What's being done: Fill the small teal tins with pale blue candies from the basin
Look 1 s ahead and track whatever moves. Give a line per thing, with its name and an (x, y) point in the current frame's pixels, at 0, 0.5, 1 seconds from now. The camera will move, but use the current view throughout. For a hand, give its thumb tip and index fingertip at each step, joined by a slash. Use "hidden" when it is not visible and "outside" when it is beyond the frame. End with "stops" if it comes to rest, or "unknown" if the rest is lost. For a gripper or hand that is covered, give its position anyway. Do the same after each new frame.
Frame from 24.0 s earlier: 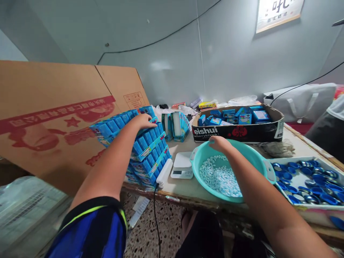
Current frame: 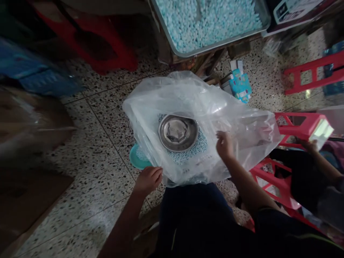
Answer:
steel bowl: (178, 133) (178, 130) (183, 140)
left hand: (162, 175)/(165, 173) (164, 100)/(164, 100) (173, 142)/(173, 132)
right hand: (219, 140)/(214, 133) (182, 115)/(185, 112) (190, 141)/(188, 133)

